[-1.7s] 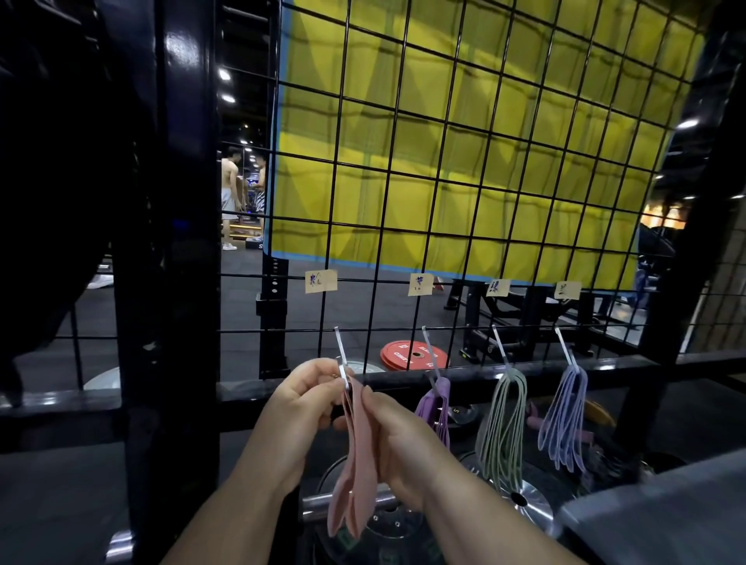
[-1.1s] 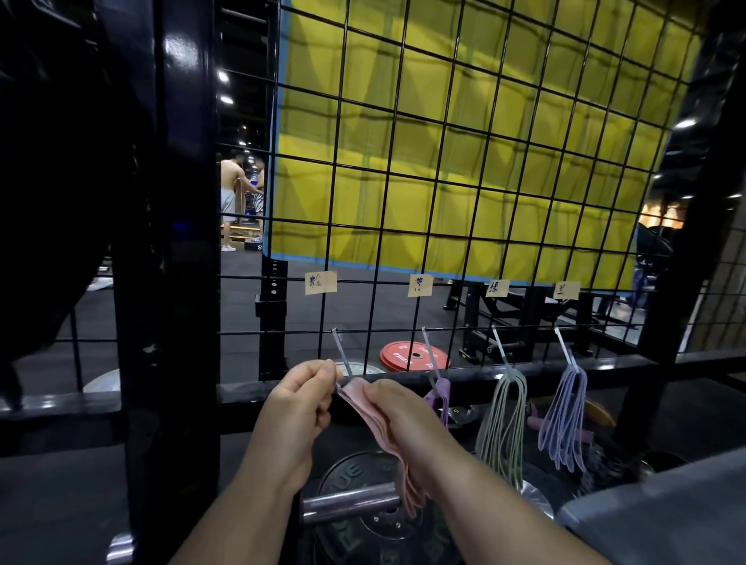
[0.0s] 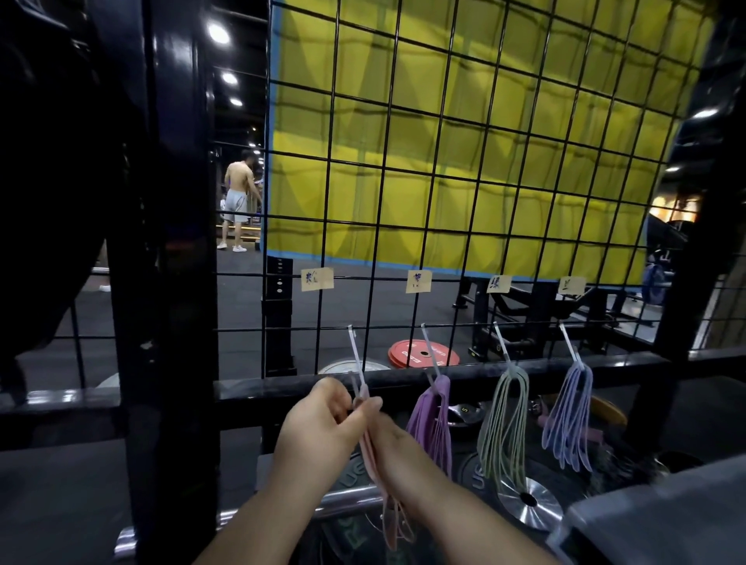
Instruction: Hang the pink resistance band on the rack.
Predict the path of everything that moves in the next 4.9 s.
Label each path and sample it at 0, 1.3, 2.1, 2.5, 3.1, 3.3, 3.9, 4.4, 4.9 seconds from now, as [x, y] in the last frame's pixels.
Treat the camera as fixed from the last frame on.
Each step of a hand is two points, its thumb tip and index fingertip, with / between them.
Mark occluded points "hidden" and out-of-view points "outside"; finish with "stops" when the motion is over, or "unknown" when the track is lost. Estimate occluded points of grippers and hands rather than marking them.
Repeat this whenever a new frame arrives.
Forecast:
pink resistance band: [373, 464] [345, 476] [348, 464] [350, 453] [348, 463] [346, 459] [326, 451] stops
left hand: [375, 394]/[347, 412] [326, 394]/[300, 424] [344, 418]/[334, 449] [356, 454]/[357, 484] [361, 478]/[358, 504] [361, 484]/[356, 503] [420, 553]/outside [565, 560]/outside outside
right hand: [367, 391]/[345, 403] [326, 395]/[315, 424] [358, 449]/[348, 464] [362, 473]/[352, 493] [363, 495]/[370, 531] [366, 498]/[372, 534] [397, 513]/[413, 553] [596, 549]/outside outside

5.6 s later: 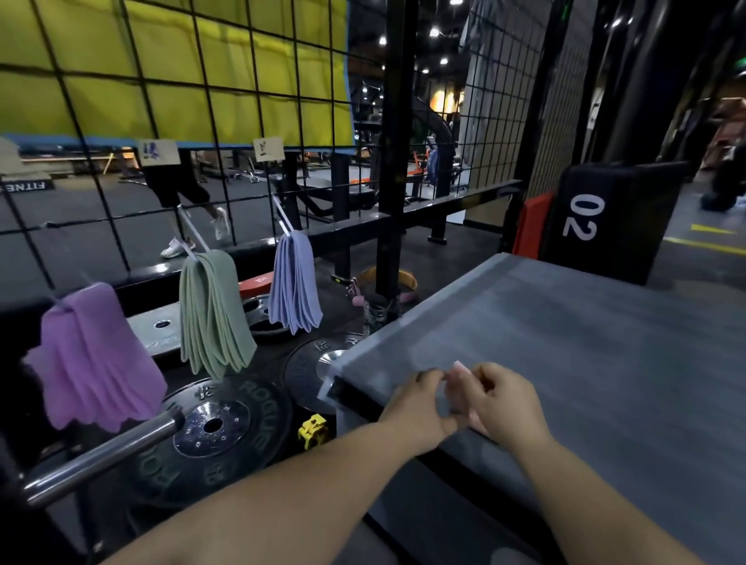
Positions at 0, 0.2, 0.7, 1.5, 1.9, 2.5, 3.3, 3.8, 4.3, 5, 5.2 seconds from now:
pink resistance band: [464, 396] [428, 417] [331, 409] [148, 414] [121, 431] [73, 393] outside outside outside outside outside
left hand: [468, 414]/[447, 373] [451, 409]/[430, 385] [368, 433]/[341, 396] [226, 441]/[206, 374] [217, 461]/[180, 377] [178, 401]/[161, 349] outside outside outside outside outside
right hand: [459, 364]/[467, 396] [429, 366]/[437, 398] [348, 381]/[379, 400] [229, 357]/[245, 373] [190, 359]/[221, 379] [156, 326]/[206, 352] outside outside outside outside outside

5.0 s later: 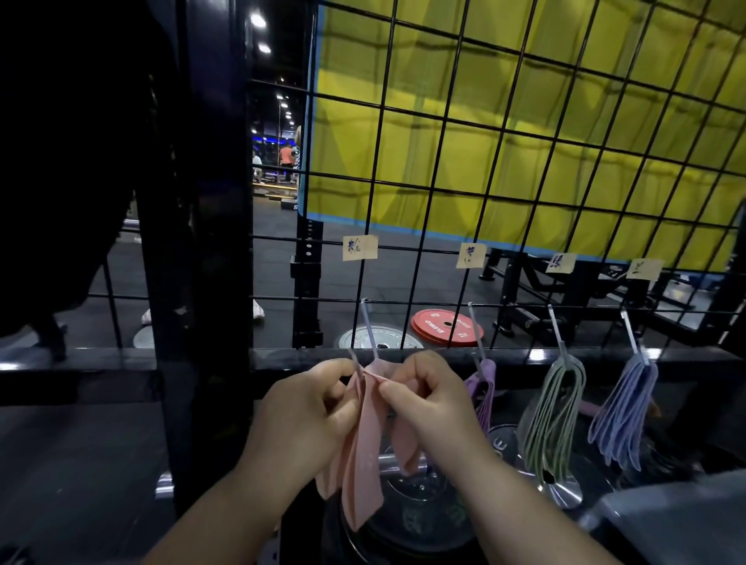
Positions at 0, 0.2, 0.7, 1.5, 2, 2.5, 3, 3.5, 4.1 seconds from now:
pink resistance band: [379, 379] [380, 385] [387, 439] [384, 445] [386, 415] [382, 445] [374, 451] [372, 446] [369, 441]
left hand: [364, 391]/[373, 375] [363, 399]/[384, 357] [377, 392]/[393, 363] [350, 348]/[374, 363] [346, 340]/[369, 368] [350, 343]/[369, 368] [379, 369]/[362, 377] [383, 371]/[362, 382] [382, 388]/[365, 375]
right hand: [384, 387]/[402, 401] [378, 401]/[398, 415] [390, 370]/[381, 393] [375, 380]/[362, 392] [385, 356]/[393, 389] [373, 373]/[350, 389] [367, 418]/[353, 436] [390, 419]/[369, 427] [383, 394]/[358, 404]

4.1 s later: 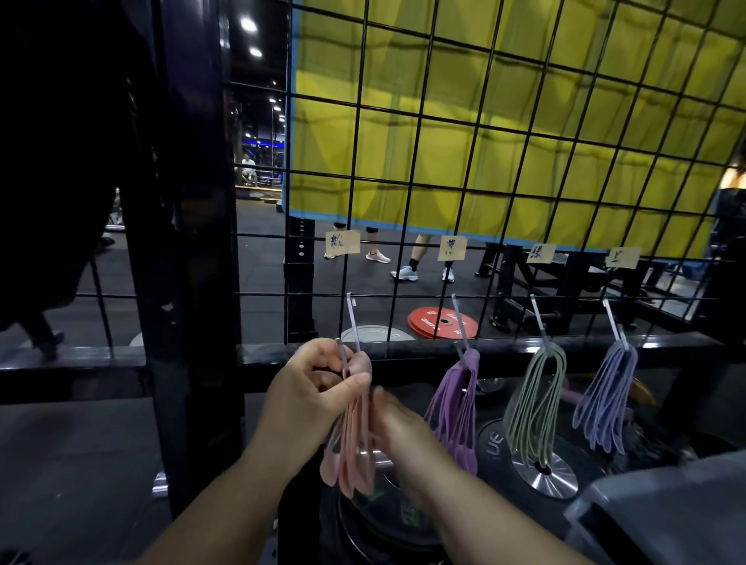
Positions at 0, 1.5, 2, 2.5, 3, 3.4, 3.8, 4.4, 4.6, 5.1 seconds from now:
pink resistance band: [354, 429] [366, 421] [381, 423] [345, 430] stops
pink resistance band: hidden hidden hidden outside outside outside outside outside outside [737, 563]
left hand: [366, 377]/[349, 365] [368, 435]/[360, 469] [393, 468]/[390, 472] [489, 479]/[476, 500] [672, 546]/[658, 561] outside outside outside outside outside/[736, 539]
right hand: [370, 385]/[346, 396] [384, 439]/[372, 456] [411, 459]/[404, 486] [495, 469]/[493, 508] [690, 557]/outside outside outside outside outside outside

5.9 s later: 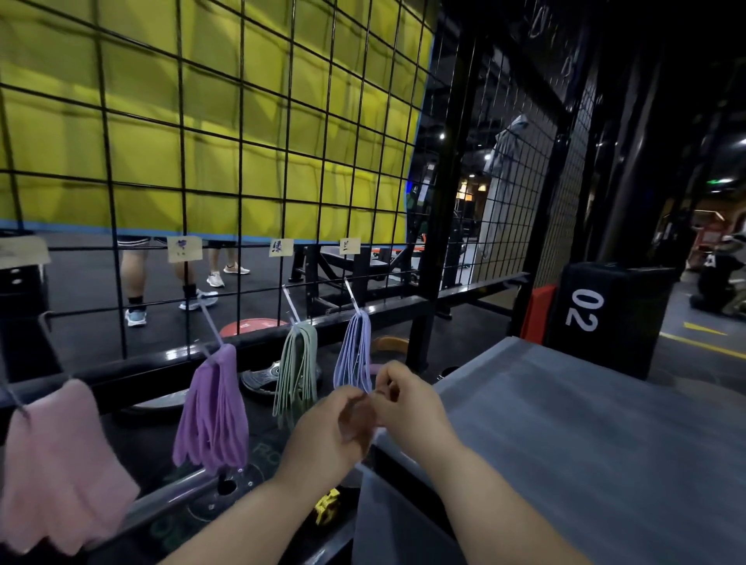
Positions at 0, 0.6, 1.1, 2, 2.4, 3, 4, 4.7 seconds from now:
pink resistance band: [361, 417] [316, 393] [205, 380] outside outside [46, 401] [52, 448] [52, 466]
left hand: [380, 436]/[375, 405] [319, 411]/[314, 385] [183, 362]/[199, 353] outside outside [37, 410]/[62, 368] [39, 383]/[58, 365] [37, 403]/[46, 383]
right hand: [380, 395]/[383, 397] [319, 366]/[328, 367] [205, 348]/[228, 345] outside outside/[21, 360] [47, 394]/[62, 392] [65, 375]/[85, 381] [77, 369]/[81, 396]

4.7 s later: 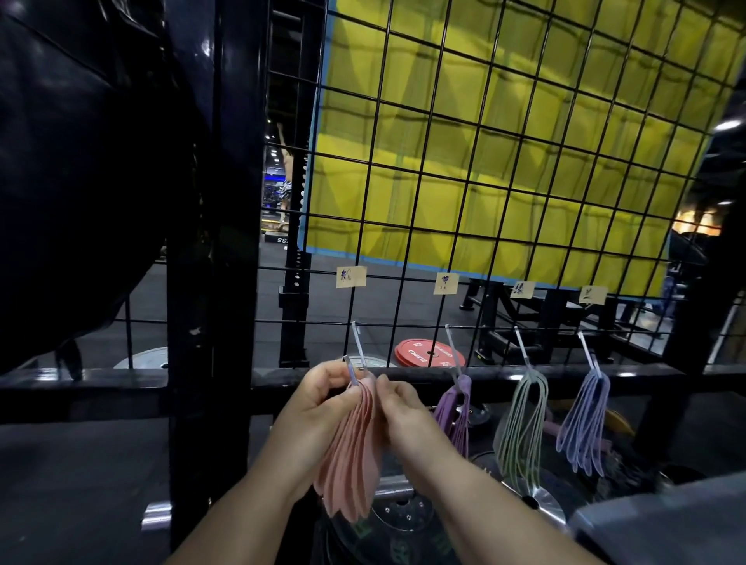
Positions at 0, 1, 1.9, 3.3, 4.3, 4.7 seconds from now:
pink resistance band: [364, 445] [353, 440] [363, 444] [375, 435] stops
left hand: [357, 392]/[363, 378] [351, 416]/[345, 432] [347, 429]/[345, 455] [394, 459]/[388, 434] [461, 390]/[475, 377] [457, 392]/[469, 381]
right hand: [374, 371]/[365, 390] [353, 417]/[341, 426] [355, 440]/[348, 447] [421, 446]/[423, 451] [463, 396]/[434, 407] [468, 396]/[436, 401]

